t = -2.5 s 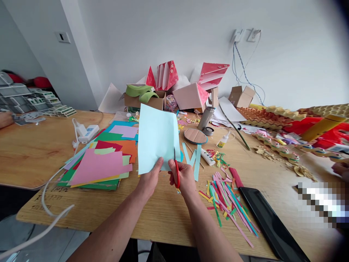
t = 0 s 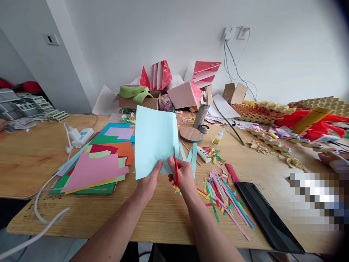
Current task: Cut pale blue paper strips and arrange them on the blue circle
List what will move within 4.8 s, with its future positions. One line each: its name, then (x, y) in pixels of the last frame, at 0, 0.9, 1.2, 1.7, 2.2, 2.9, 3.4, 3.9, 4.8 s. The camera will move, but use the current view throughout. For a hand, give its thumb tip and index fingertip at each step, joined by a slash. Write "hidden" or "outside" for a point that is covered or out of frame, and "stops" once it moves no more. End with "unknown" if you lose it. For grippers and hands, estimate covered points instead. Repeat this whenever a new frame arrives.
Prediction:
pale blue paper sheet: (155, 141) (156, 143) (155, 143) (157, 144) (158, 144) (159, 145) (159, 145) stops
left hand: (162, 159)/(157, 151) (164, 160)/(161, 159) (165, 160)/(165, 166) (165, 162)/(166, 170) (166, 161)/(166, 170) (166, 162)/(167, 168) stops
right hand: (165, 157)/(172, 171) (167, 156)/(170, 170) (167, 156)/(171, 171) (169, 156)/(171, 170) (171, 154)/(170, 171) (172, 153)/(165, 169) (172, 154)/(163, 169) (172, 154)/(165, 169) (174, 154)/(168, 168)

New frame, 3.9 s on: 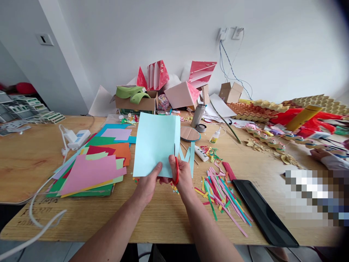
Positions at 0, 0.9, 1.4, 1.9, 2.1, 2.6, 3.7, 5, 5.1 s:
pale blue paper sheet: (156, 146) (159, 147) (161, 147) stops
red-handled scissors: (177, 167) (178, 165) (180, 165) (182, 163) (182, 163) (183, 162) (185, 161) (184, 157) (184, 157)
left hand: (165, 162)/(165, 170) (165, 164)/(165, 169) (167, 165)/(167, 170) (167, 165)/(167, 173) stops
right hand: (170, 154)/(163, 169) (171, 154)/(165, 168) (174, 153)/(169, 166) unknown

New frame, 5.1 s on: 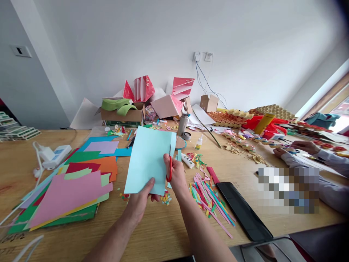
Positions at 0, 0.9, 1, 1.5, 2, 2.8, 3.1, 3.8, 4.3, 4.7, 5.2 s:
red-handled scissors: (170, 166) (171, 165) (171, 165) (172, 163) (172, 162) (172, 161) (171, 160) (172, 159) (172, 159) (173, 158) (175, 157)
right hand: (164, 154)/(166, 170) (165, 152)/(166, 168) (165, 152)/(166, 168) (166, 151)/(169, 167) (167, 150)/(169, 166) (166, 149)/(169, 165) (166, 148)/(169, 164) (165, 149)/(170, 163) (166, 148)/(169, 163) (167, 146)/(172, 162) (168, 145)/(173, 161)

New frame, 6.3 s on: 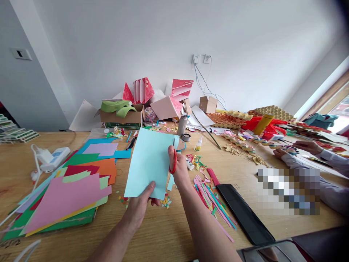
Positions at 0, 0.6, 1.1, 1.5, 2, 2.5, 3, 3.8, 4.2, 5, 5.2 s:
pale blue paper sheet: (151, 163) (151, 163) (151, 164) (150, 163) (138, 158) (131, 156) (138, 157) (164, 160) (128, 141) (98, 145) (102, 147)
red-handled scissors: (174, 158) (175, 158) (175, 157) (175, 155) (187, 151) (194, 228) (185, 233) (182, 229) stops
pale blue paper strip: hidden hidden hidden (177, 142) (173, 164) stops
left hand: (157, 181)/(155, 190) (157, 181)/(154, 191) (157, 181)/(155, 190) (157, 182)/(155, 192) (149, 175)/(146, 179) (143, 172)/(140, 173) (144, 174)/(140, 172) (153, 177)/(152, 184) (113, 157)/(110, 162) (94, 147)/(95, 150) (96, 148)/(95, 150)
right hand: (169, 146)/(172, 162) (168, 146)/(173, 162) (169, 145)/(174, 161) (170, 143)/(175, 159) (178, 139)/(179, 156) (187, 240)/(197, 224) (190, 236)/(187, 228) (168, 175)/(172, 186) (176, 165)/(175, 170) (186, 188)/(191, 202) (181, 184)/(187, 196)

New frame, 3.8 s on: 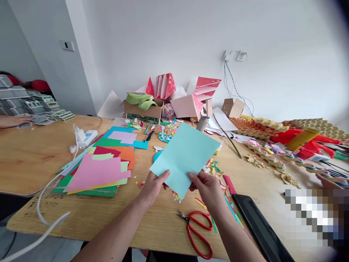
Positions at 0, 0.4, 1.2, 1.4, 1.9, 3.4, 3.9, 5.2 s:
pale blue paper sheet: (184, 157) (152, 133) (122, 133) (125, 135) stops
left hand: (172, 171)/(169, 176) (137, 145)/(134, 150) (118, 134)/(118, 137) (120, 135)/(119, 136) (148, 155)/(146, 145) (148, 176)/(157, 176) (149, 176)/(156, 175) (143, 177)/(155, 174)
right hand: (188, 172)/(189, 183) (197, 164)/(193, 169) (203, 188)/(206, 203) (199, 183)/(202, 196) (170, 167)/(170, 165) (162, 184)/(163, 186) (172, 173)/(170, 176) (166, 199)/(167, 184)

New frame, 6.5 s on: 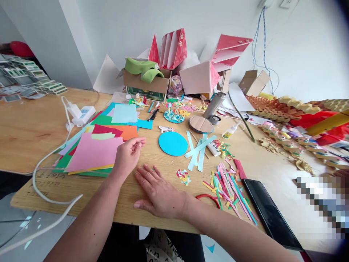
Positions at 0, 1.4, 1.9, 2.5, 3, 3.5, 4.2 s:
blue paper circle: (173, 143) (169, 144) (163, 143) (167, 152) (167, 151) (162, 162) (156, 150)
left hand: (142, 143)/(145, 140) (155, 147)/(148, 135) (148, 140)/(143, 134) (159, 156)/(161, 149) (161, 163)/(164, 158) (156, 149)/(155, 145) (151, 145)/(141, 134)
right hand: (133, 208)/(136, 174) (178, 138)/(178, 127) (174, 137)/(175, 137) (177, 151)/(179, 150) (178, 152)/(180, 148) (179, 152)/(173, 148) (240, 144)/(237, 146)

